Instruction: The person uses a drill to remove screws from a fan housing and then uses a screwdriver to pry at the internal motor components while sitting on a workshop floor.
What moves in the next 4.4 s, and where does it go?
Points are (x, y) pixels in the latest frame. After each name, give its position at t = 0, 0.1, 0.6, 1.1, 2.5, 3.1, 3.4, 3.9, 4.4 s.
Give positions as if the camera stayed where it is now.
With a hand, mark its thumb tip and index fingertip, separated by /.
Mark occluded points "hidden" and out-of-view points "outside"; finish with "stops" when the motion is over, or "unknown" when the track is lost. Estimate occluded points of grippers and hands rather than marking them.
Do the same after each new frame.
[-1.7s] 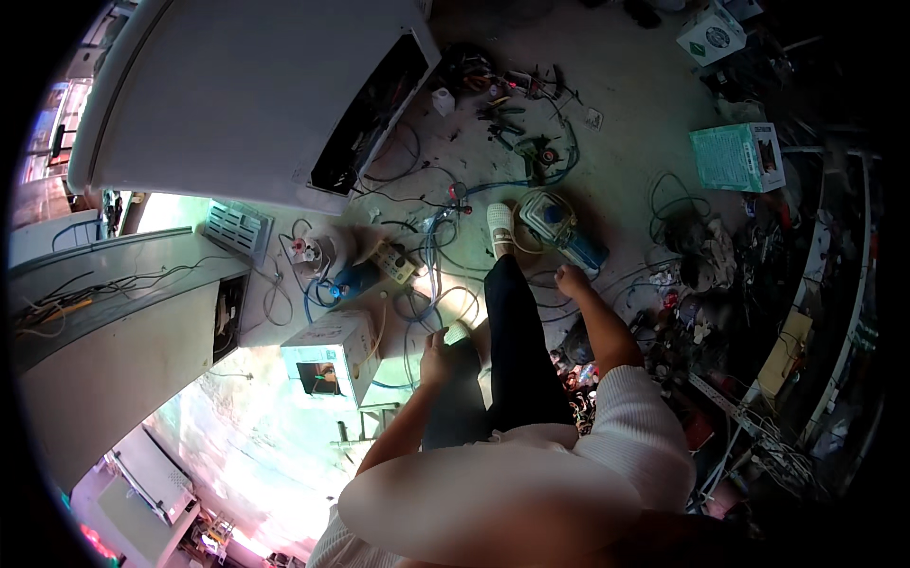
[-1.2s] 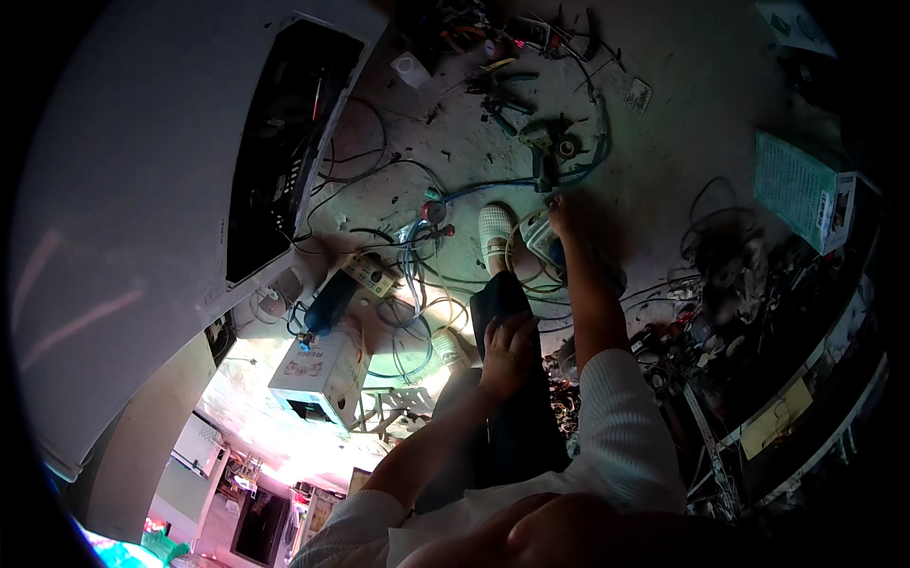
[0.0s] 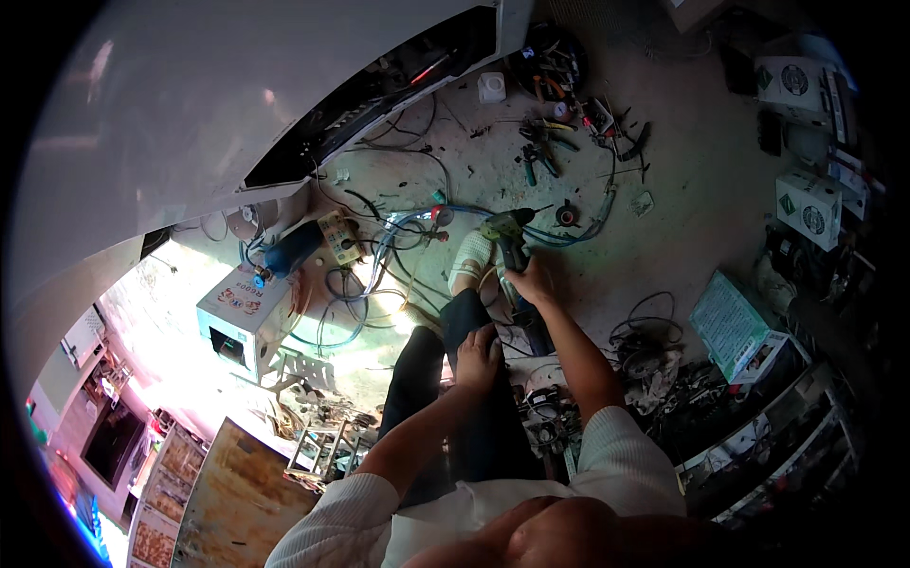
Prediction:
green cordless drill: (508, 239) (482, 265) (375, 354) (412, 375) (410, 367) (398, 351) (395, 355) (336, 344) (310, 381)
left hand: (504, 343)/(492, 327) (481, 336)/(469, 328) (388, 347)/(402, 344) (416, 366)/(428, 363) (415, 356)/(426, 358) (413, 353)/(426, 353) (418, 383)/(397, 384) (380, 449)/(372, 448) (397, 464)/(408, 462)
right hand: (505, 274)/(528, 257) (484, 302)/(509, 282) (401, 333)/(411, 327) (434, 88)/(430, 89) (456, 70)/(447, 74) (440, 254)/(450, 249) (405, 381)/(415, 363) (350, 370)/(343, 349) (318, 403)/(316, 386)

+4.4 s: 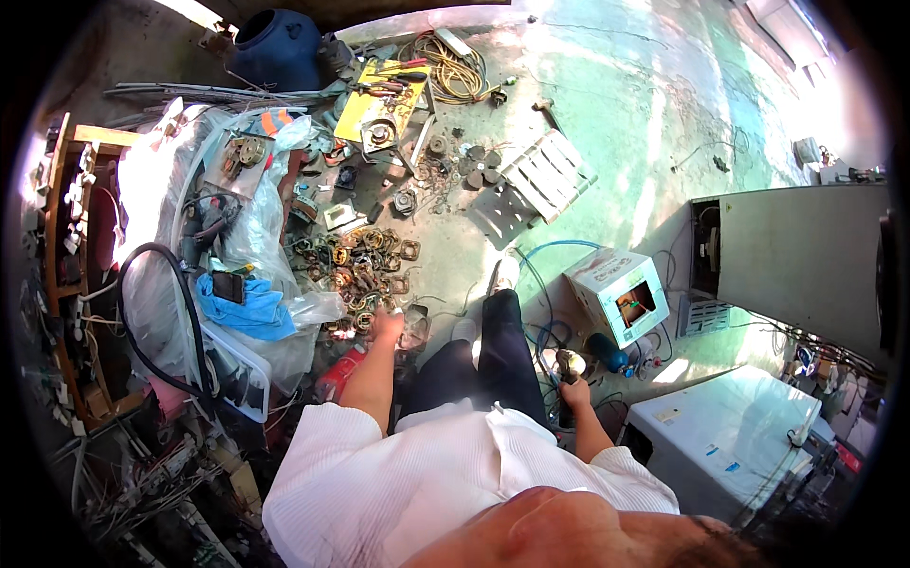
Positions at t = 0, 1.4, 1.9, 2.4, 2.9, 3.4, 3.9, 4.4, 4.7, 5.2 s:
green cordless drill: (569, 369) (414, 84) (425, 73) (419, 92) (430, 93) (452, 89) (426, 77) (378, 97) (376, 100) (364, 108)
left hand: (398, 315)/(381, 310) (397, 200)/(398, 206) (486, 135)/(479, 137) (497, 157)/(488, 156) (480, 159)/(470, 159) (439, 148)/(421, 154) (401, 142)/(356, 157) (403, 141)/(363, 151) (403, 140)/(364, 149) (401, 136)/(360, 142)
right hand: (561, 382)/(566, 380) (404, 99)/(404, 94) (425, 90)/(411, 74) (421, 109)/(399, 92) (429, 113)/(423, 112) (452, 107)/(448, 105) (434, 92)/(427, 87) (392, 108)/(393, 106) (391, 109)/(390, 108) (384, 113)/(380, 110)

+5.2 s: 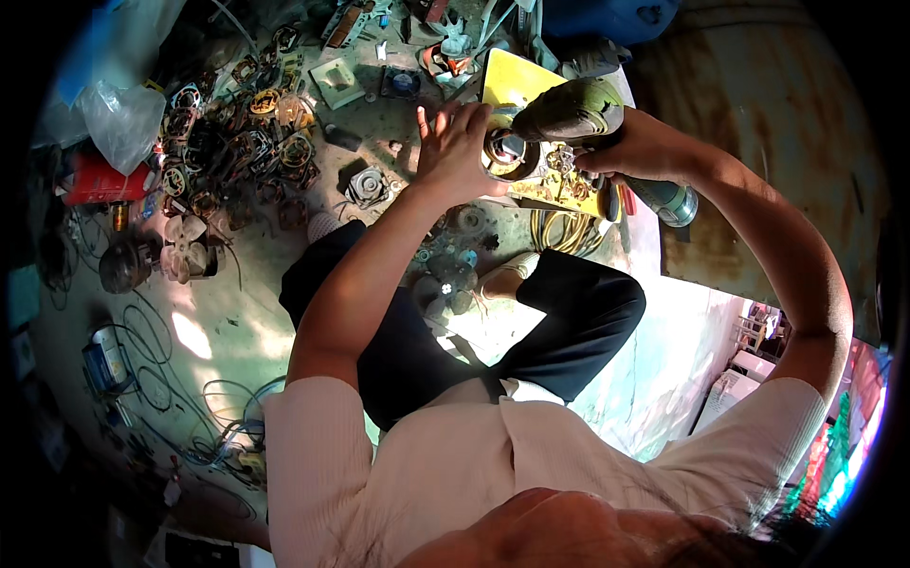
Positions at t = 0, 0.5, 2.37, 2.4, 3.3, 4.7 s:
green cordless drill: (586, 121) (585, 114) (617, 147) (619, 153) (617, 160) (607, 136)
left hand: (500, 185)/(484, 104) (505, 184)/(491, 105) (506, 180)/(480, 100) (506, 180)/(480, 100) (491, 180)/(492, 116) (504, 183)/(503, 104)
right hand: (578, 167)/(577, 153) (572, 154)/(583, 154) (597, 184)/(593, 172) (601, 187)/(598, 173) (598, 191)/(596, 190) (596, 170)/(597, 160)

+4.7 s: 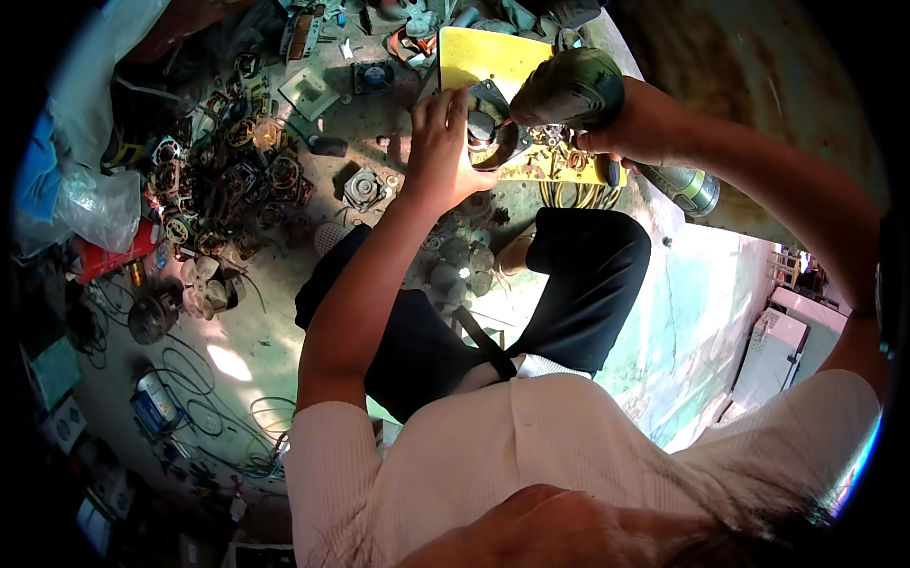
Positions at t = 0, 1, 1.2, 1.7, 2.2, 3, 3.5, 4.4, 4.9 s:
green cordless drill: (587, 99) (592, 108) (610, 117) (661, 180) (651, 249) (595, 163) (576, 122) (557, 94) (628, 92)
left hand: (489, 167)/(466, 85) (484, 162)/(453, 75) (489, 163)/(459, 79) (494, 127)/(496, 116) (533, 90)/(524, 65) (482, 181)/(431, 88) (490, 175)/(435, 92) (485, 170)/(434, 85) (483, 176)/(454, 101)
right hand: (581, 141)/(581, 129) (574, 152)/(584, 149) (590, 160)/(586, 145) (629, 208)/(632, 199) (617, 257)/(620, 258) (569, 196)/(567, 160) (569, 166)/(557, 140) (555, 150)/(550, 127) (614, 128)/(624, 124)

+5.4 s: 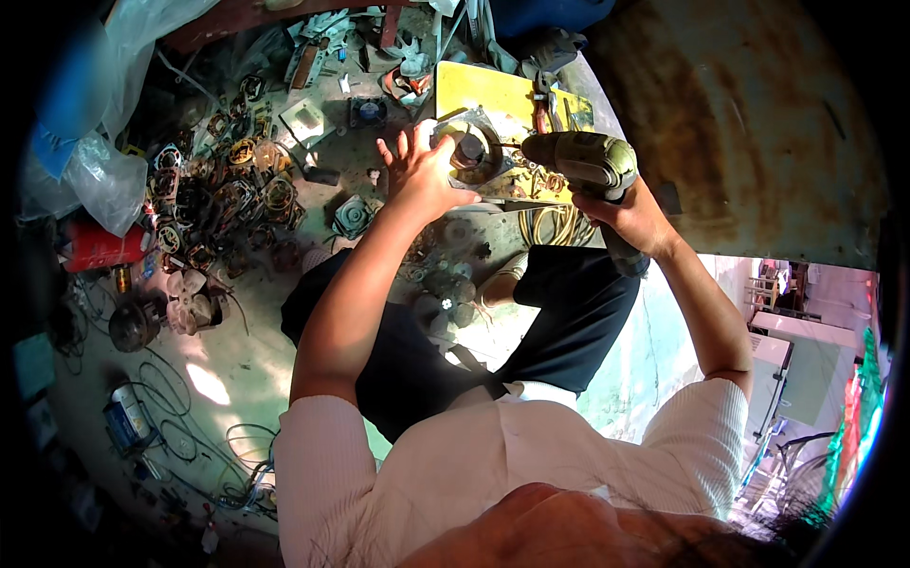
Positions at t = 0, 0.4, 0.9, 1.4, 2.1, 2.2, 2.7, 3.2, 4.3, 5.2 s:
green cordless drill: (594, 170) (568, 158) (561, 150) (534, 109) (531, 106) (532, 105) (532, 122) (527, 117) (539, 116) (526, 116)
left hand: (469, 200)/(451, 132) (473, 202)/(459, 131) (473, 201)/(436, 114) (475, 196)/(436, 117) (484, 190)/(443, 113) stops
right hand: (577, 196)/(577, 187) (551, 192)/(549, 177) (549, 183)/(547, 182) (537, 149)/(549, 149) (536, 156)/(536, 143) (532, 153)/(540, 146) (545, 159)/(551, 143) (534, 154)/(535, 138) (531, 157)/(538, 155) (535, 156)/(538, 152)

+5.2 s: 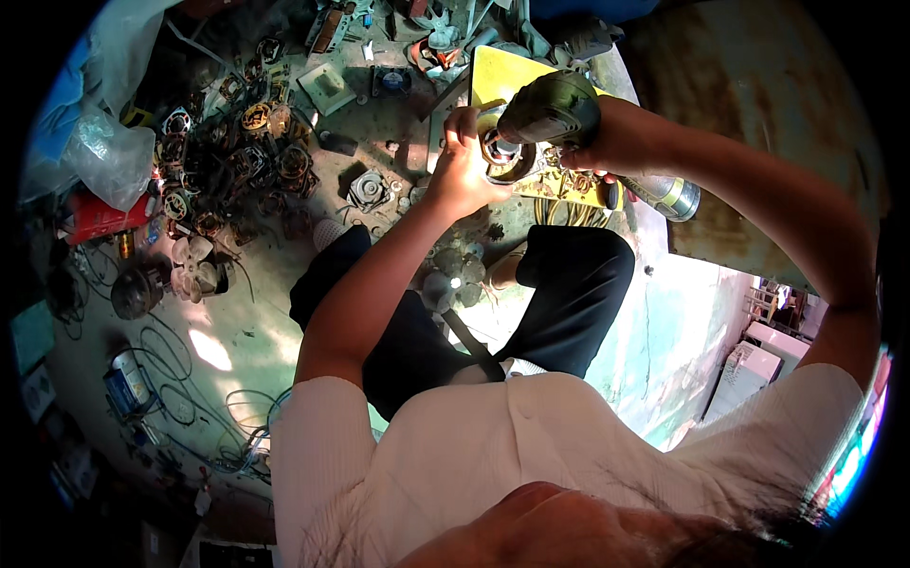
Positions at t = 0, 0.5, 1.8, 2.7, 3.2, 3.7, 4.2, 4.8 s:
green cordless drill: (566, 119) (632, 145) (528, 102) stops
square metal fan housing: (502, 145) (499, 131) (507, 152) (544, 161) (527, 161) (501, 224) (384, 108) (472, 159)
left hand: (508, 184)/(477, 103) (504, 172)/(459, 90) (501, 212)/(464, 100) (514, 158)/(520, 143) (402, 89)/(418, 86) (468, 158)/(523, 193) (429, 132)/(347, 85) (390, 117)/(471, 107)
right hand: (570, 162)/(572, 156) (613, 178)/(613, 166) (552, 136)/(528, 127) (584, 166)/(570, 139) (572, 161)/(549, 145) (528, 186)/(497, 179) (643, 150)/(640, 148) (584, 130)/(591, 132)

